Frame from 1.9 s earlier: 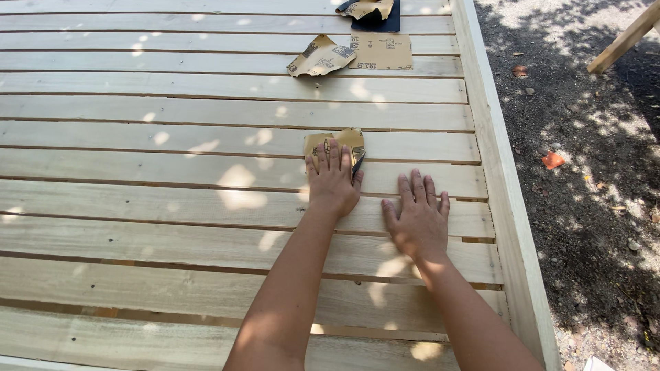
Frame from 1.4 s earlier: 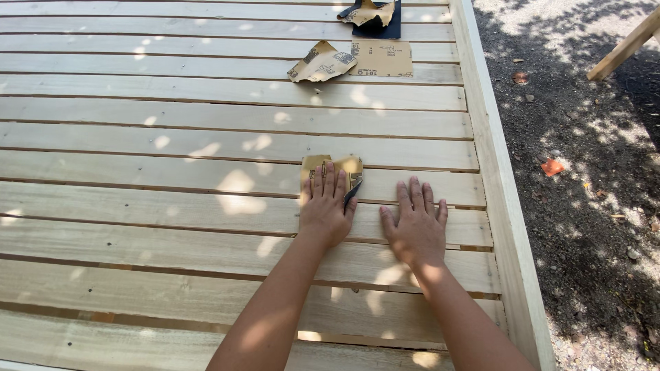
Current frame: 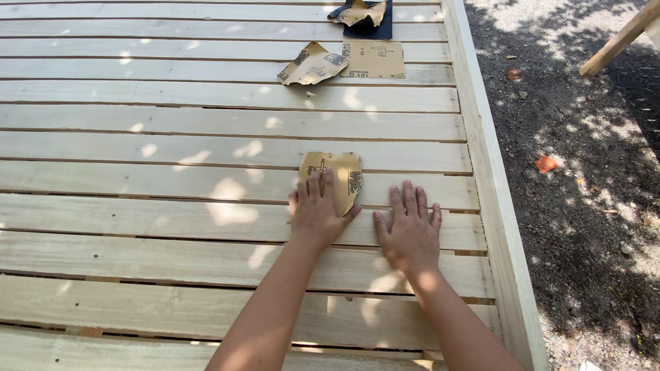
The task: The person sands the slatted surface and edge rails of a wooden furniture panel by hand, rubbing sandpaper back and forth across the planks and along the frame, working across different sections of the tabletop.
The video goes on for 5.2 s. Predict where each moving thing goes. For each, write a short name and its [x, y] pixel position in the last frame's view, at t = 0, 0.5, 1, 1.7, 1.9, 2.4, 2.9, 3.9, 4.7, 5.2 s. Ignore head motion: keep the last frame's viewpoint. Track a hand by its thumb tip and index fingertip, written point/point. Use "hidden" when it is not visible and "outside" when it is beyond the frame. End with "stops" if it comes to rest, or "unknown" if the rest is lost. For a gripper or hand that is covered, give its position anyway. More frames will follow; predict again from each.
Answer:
creased tan sandpaper sheet: [331, 179] [332, 216] [330, 203] [328, 207] [331, 160] [331, 181] [328, 206] [324, 164] [322, 214] [327, 170]
left hand: [358, 209]/[326, 172] [357, 245]/[351, 208] [347, 228]/[333, 197] [347, 232]/[331, 201] [350, 178]/[333, 154] [348, 209]/[331, 181] [347, 237]/[330, 203] [342, 184]/[325, 158] [336, 246]/[321, 212] [345, 193]/[327, 167]

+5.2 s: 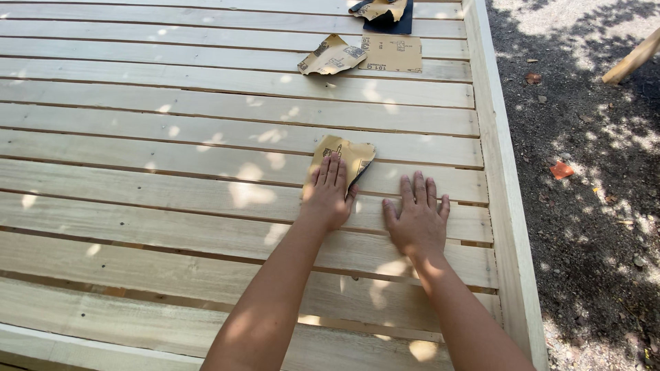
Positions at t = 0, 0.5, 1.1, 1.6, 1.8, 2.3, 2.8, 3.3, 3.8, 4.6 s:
creased tan sandpaper sheet: [339, 164] [336, 157] [339, 174] [332, 214] [341, 161] [328, 213] [339, 193] [343, 145] [339, 174] [344, 149]
left hand: [356, 187]/[340, 161] [352, 176]/[337, 151] [350, 202]/[336, 173] [343, 247]/[331, 212] [355, 183]/[340, 156] [339, 243]/[329, 209] [351, 221]/[337, 189] [360, 163]/[344, 139] [350, 201]/[336, 172] [358, 167]/[344, 143]

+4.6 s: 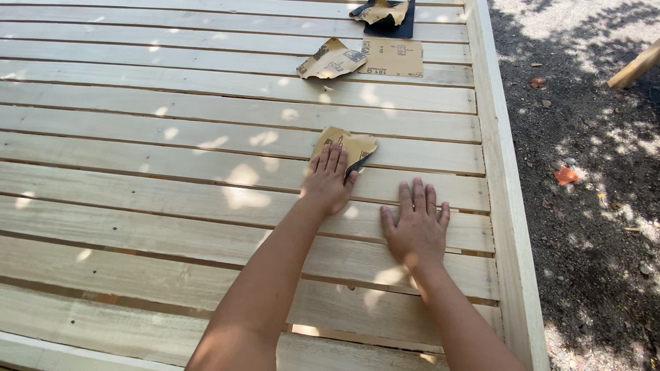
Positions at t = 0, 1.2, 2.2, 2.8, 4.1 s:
creased tan sandpaper sheet: [342, 153] [332, 212] [341, 135] [339, 164] [335, 207]
left hand: [356, 171]/[343, 146] [343, 239]/[332, 205] [362, 150]/[344, 125] [354, 186]/[344, 158] [346, 239]/[339, 205]

